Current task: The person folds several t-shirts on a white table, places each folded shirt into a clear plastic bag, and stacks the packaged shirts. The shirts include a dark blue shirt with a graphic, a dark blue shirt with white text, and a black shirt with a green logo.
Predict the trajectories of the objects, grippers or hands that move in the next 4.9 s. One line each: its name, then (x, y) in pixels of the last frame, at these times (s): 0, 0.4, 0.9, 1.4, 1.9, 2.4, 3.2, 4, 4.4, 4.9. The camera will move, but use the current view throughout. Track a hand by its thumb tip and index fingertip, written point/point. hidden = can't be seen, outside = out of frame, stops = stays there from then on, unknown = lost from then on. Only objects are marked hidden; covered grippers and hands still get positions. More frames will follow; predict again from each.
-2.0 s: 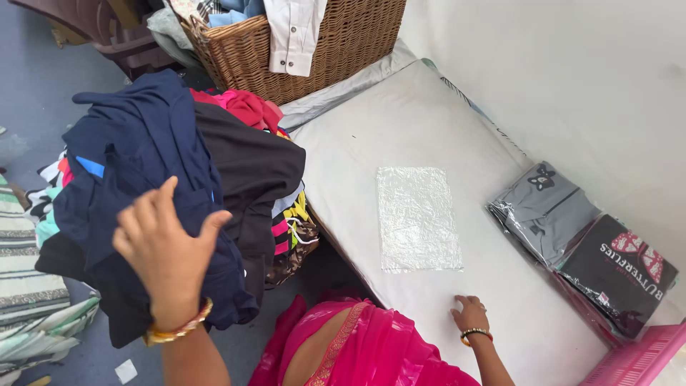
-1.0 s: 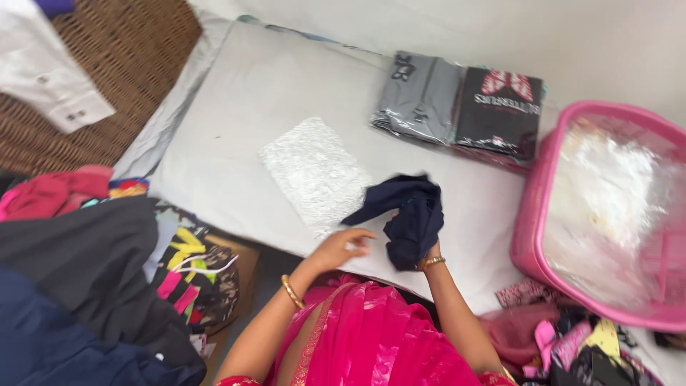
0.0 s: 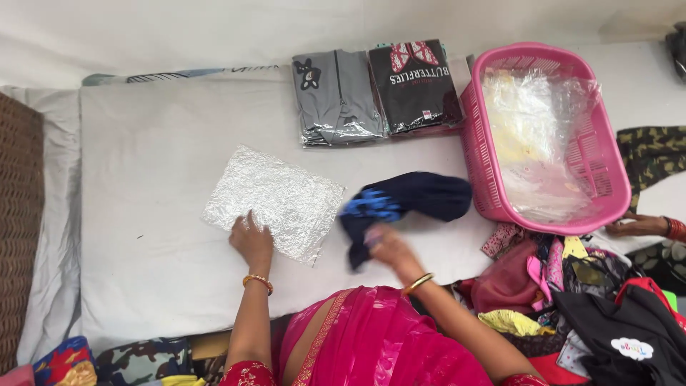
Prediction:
navy t-shirt with blue lettering: (397, 204) (357, 213) (355, 217) (396, 223) (384, 148) (368, 206) (358, 220) (360, 228) (355, 225) (360, 222)
clear plastic bag: (275, 203) (252, 203) (154, 265) stops
left hand: (267, 228)/(249, 212) (278, 252)/(258, 216) (332, 233)/(324, 202) (323, 231)/(319, 213) (220, 142)/(228, 140) (241, 275)/(255, 259) (268, 257)/(256, 243) (268, 301)/(258, 278) (288, 260)/(291, 249) (271, 200)/(267, 187)
right hand: (376, 247)/(372, 235) (372, 257)/(370, 238) (371, 227)/(366, 223) (485, 163)/(485, 164) (544, 115)/(534, 106) (493, 246)/(485, 236) (448, 239)/(456, 229) (460, 256)/(466, 247) (421, 234)/(422, 224) (428, 182)/(427, 171)

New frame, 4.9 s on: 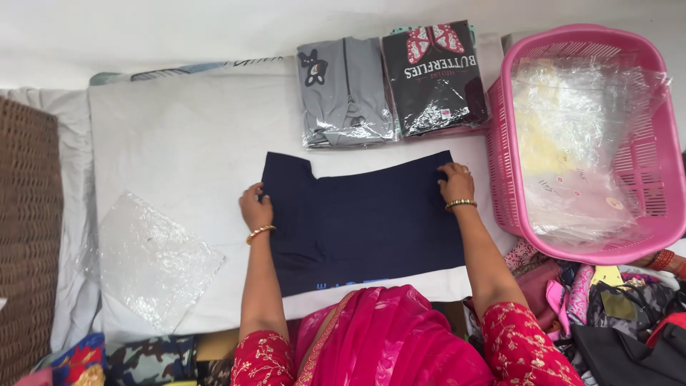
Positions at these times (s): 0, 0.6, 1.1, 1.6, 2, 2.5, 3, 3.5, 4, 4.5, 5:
navy t-shirt with blue lettering: (362, 223) (359, 225) (361, 243) (365, 243) (358, 245) (358, 240) (358, 237) (362, 239) (331, 250) (329, 252) (309, 262)
left hand: (267, 198)/(262, 185) (269, 178)/(258, 182) (266, 234)/(263, 226) (269, 274)/(280, 269) (263, 234)/(238, 218) (266, 235)/(248, 230) (332, 241)/(326, 219) (366, 246)/(369, 242) (347, 238)/(362, 230) (354, 265)/(339, 239) (332, 281)/(321, 251)
right hand: (438, 181)/(438, 169) (434, 159)/(432, 155) (455, 200)/(453, 198) (458, 215)/(454, 212) (445, 202)/(446, 185) (449, 197)/(456, 186) (451, 212)/(470, 207) (445, 215)/(460, 211) (377, 237)/(384, 224) (349, 234)/(336, 219) (309, 229)/(303, 226)

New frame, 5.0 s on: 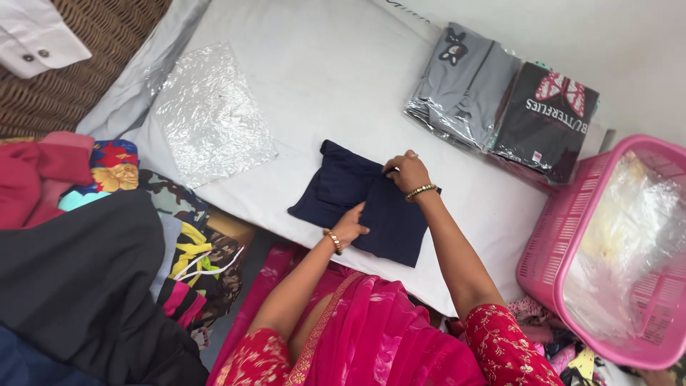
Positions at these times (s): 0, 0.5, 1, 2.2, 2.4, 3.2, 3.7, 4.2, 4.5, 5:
navy t-shirt with blue lettering: (364, 204) (350, 187) (351, 185) (365, 184) (368, 186) (360, 187) (354, 182) stops
left hand: (370, 233)/(376, 203) (301, 198)/(289, 173) (306, 195)/(288, 176) (327, 168)/(322, 152) (330, 141)/(321, 134) (334, 143)/(311, 128) (351, 160)/(356, 139) (352, 166)/(353, 140) (317, 159)/(310, 138) (338, 210)/(317, 192)
right hand: (390, 176)/(386, 170) (328, 143)/(321, 127) (336, 143)/(334, 129) (401, 213)/(396, 196) (382, 230)/(379, 206) (376, 238)/(370, 212) (370, 215)/(371, 195) (370, 165)/(375, 135) (395, 175)/(406, 150) (386, 199)/(394, 200)

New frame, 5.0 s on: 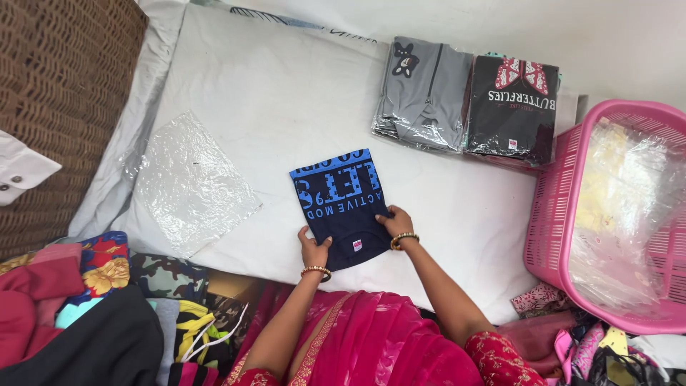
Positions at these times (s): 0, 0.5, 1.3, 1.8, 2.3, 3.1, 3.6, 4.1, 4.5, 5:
navy t-shirt with blue lettering: (343, 208) (353, 201) (384, 226) (406, 217) (416, 224) (419, 224) (429, 232) (435, 230) (427, 227) (407, 234)
clear plastic bag: (193, 183) (193, 183) (187, 180) (272, 108) (290, 176) (338, 176) (358, 176) (331, 160) (328, 189) (320, 178)
left hand: (331, 241)/(307, 228) (359, 227)/(335, 206) (219, 224)/(212, 204) (291, 139)/(277, 118) (305, 210)/(287, 186) (350, 256)/(353, 249) (328, 178)/(323, 157) (318, 184)/(321, 166) (313, 230)/(303, 205) (326, 215)/(336, 209)
right hand: (376, 218)/(385, 216) (370, 208)/(379, 191) (397, 240)/(394, 221) (415, 233)/(414, 212) (429, 239)/(429, 217) (433, 242)/(431, 220) (445, 252)/(444, 230) (449, 249)/(450, 227) (445, 249)/(442, 226) (432, 261)/(424, 236)

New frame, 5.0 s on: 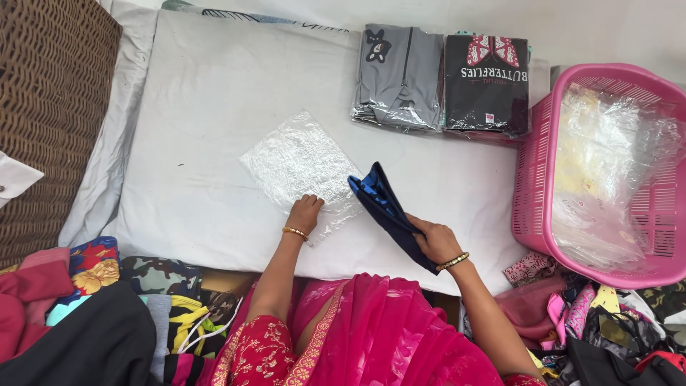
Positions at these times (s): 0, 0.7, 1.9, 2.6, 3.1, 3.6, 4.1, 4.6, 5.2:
navy t-shirt with blue lettering: (391, 214) (367, 226) (357, 190) (358, 175) (337, 189) (335, 200) (327, 202) (328, 206) (329, 209)
clear plastic bag: (303, 174) (322, 175) (308, 139) (296, 117) (300, 122) (311, 180) (305, 180) stops
left hand: (313, 209)/(323, 201) (319, 198)/(339, 176) (343, 204)/(375, 179) (266, 190)/(271, 169) (325, 185)/(323, 175) (351, 250)/(354, 265) (335, 225)/(342, 213) (332, 207)/(315, 206) (329, 213)/(325, 206)
right hand: (417, 236)/(406, 213) (399, 240)/(378, 221) (389, 211)/(376, 194) (395, 206)/(391, 193) (361, 201)/(348, 180) (357, 213)/(343, 192) (350, 211)/(344, 193) (346, 216)/(338, 197) (353, 209)/(344, 193)

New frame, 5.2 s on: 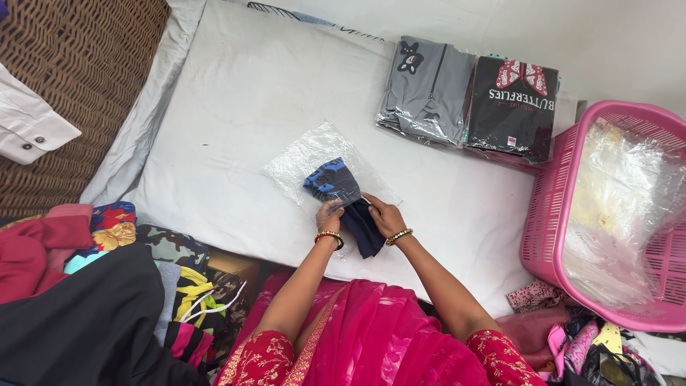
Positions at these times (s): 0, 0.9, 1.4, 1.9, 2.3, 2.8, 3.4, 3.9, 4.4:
navy t-shirt with blue lettering: (346, 205) (350, 209) (349, 212) (348, 206) (345, 201) (332, 185) (316, 176) (325, 170) (321, 178)
left hand: (344, 208)/(342, 202) (333, 215)/(316, 206) (333, 234)/(315, 212) (332, 238)/(308, 222) (329, 238)/(309, 223) (324, 228)/(310, 223) (321, 229)/(306, 225) (340, 207)/(339, 194) (342, 249)/(343, 239)
right hand: (370, 208)/(364, 191) (394, 202)/(392, 192) (344, 203)/(342, 180) (326, 193)/(320, 171) (323, 196)/(320, 169) (305, 198)/(297, 173) (301, 192)/(296, 167) (404, 211)/(402, 204) (381, 178)/(387, 174)

